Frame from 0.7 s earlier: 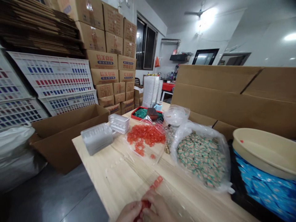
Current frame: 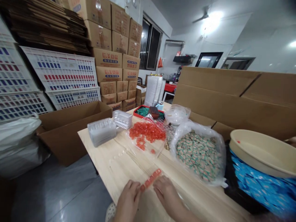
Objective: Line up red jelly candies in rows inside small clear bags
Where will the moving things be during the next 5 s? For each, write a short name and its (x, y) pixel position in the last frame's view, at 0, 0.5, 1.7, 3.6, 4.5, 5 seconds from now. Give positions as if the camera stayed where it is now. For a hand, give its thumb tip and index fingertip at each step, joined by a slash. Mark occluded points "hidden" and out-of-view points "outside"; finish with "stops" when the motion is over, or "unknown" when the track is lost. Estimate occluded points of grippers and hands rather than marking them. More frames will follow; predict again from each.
handful of red jelly candies: (142, 188) (137, 183) (133, 206) outside hidden hidden
red jelly candy: hidden hidden hidden (194, 204) (181, 200) (181, 200)
left hand: (139, 192)/(143, 187) (137, 186)/(138, 178) (136, 188)/(137, 204) outside/(181, 212) (156, 163)/(157, 162) (145, 145)/(146, 145)
right hand: (153, 190)/(150, 190) (147, 200)/(148, 201) (144, 200)/(145, 201) (193, 208)/(189, 209) (180, 185)/(177, 174) (158, 154)/(157, 155)

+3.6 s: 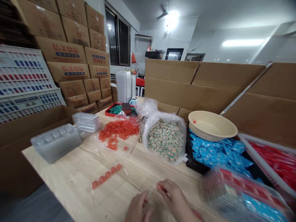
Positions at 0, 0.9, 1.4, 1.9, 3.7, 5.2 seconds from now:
handful of red jelly candies: hidden (111, 145) (112, 140) (124, 156) hidden (131, 212)
red jelly candy: (159, 187) (156, 196) stops
left hand: (152, 210)/(151, 199) (124, 161)/(127, 160) (116, 145)/(118, 145) (124, 156)/(126, 155) unknown
right hand: (158, 192)/(155, 195) (148, 175)/(145, 166) (130, 151)/(129, 151) (155, 185)/(156, 184) (146, 205)/(146, 203) (147, 211)/(145, 210)

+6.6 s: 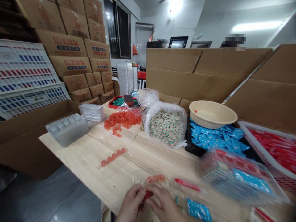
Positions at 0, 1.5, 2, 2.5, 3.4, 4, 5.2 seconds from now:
handful of red jelly candies: hidden (117, 131) (117, 131) (116, 130) (150, 161) (152, 195) (122, 204)

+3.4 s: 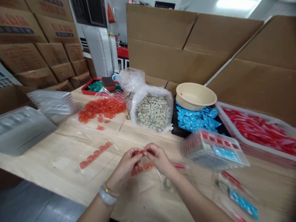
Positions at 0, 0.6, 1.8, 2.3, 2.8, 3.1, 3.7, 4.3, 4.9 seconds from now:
handful of red jelly candies: (138, 155) (143, 192) (110, 209) (88, 194) hidden hidden hidden (69, 157) (69, 160)
red jelly candy: hidden hidden hidden hidden (65, 144) (66, 142) (70, 142) (53, 142) (53, 142)
left hand: (143, 154)/(142, 153) (147, 189)/(144, 182) (111, 191)/(118, 186) (90, 178)/(96, 175) (72, 153)/(76, 151) (77, 160)/(81, 154) (77, 160)/(81, 155) (64, 155)/(67, 151) (67, 154)/(75, 155)
right hand: (144, 153)/(143, 153) (152, 191)/(149, 192) (126, 178)/(126, 178) (96, 182)/(90, 181) (82, 145)/(82, 145) (79, 141)/(80, 141) (82, 143)/(85, 144) (74, 156)/(69, 157) (77, 156)/(69, 156)

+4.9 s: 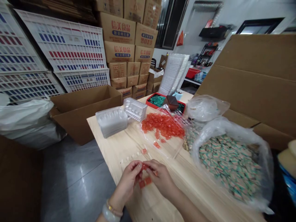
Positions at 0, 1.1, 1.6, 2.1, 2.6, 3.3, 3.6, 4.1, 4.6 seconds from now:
handful of red jelly candies: (141, 169) (147, 172) (138, 173) (131, 164) (128, 165) (134, 170) (135, 173) (142, 178) (138, 182)
red jelly candy: hidden hidden (144, 165) (143, 159) (143, 154) stops
red jelly candy: hidden hidden hidden hidden hidden hidden hidden (146, 174) (144, 183)
left hand: (143, 163)/(143, 165) (148, 165)/(150, 169) (141, 163)/(141, 169) (134, 160)/(134, 158) (135, 160)/(132, 162) (139, 167)/(139, 164) (140, 169)/(139, 167) (144, 173)/(145, 176) (145, 180)/(140, 183)
right hand: (147, 169)/(141, 164) (151, 166)/(149, 160) (144, 169)/(139, 166) (139, 153)/(139, 153) (144, 156)/(143, 155) (140, 171)/(141, 173) (141, 174)/(142, 175) (148, 174)/(148, 176) (146, 182)/(147, 183)

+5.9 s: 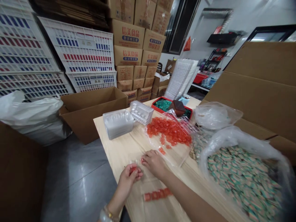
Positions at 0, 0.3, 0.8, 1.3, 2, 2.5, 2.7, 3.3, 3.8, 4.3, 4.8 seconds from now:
handful of red jelly candies: (134, 171) (137, 176) (141, 180) (147, 185) (146, 194) hidden hidden hidden hidden hidden hidden
handful of red jelly candies: hidden hidden hidden hidden hidden hidden hidden hidden (170, 137) (166, 137) (142, 170)
left hand: (139, 169)/(136, 167) (139, 167)/(139, 166) (143, 171)/(142, 171) (147, 185)/(151, 186) (148, 191)/(149, 193) (135, 168)/(137, 163) (133, 165)/(136, 162) (164, 137)/(165, 134) (175, 143)/(176, 142) (170, 138)/(170, 136) (146, 169)/(145, 168)
right hand: (143, 162)/(142, 160) (146, 163)/(144, 161) (145, 174)/(145, 178) (152, 186)/(152, 186) (152, 193)/(152, 191) (141, 166)/(140, 165) (137, 164)/(138, 163) (169, 154)/(166, 151) (191, 137)/(192, 132) (186, 146)/(183, 145) (144, 169)/(142, 164)

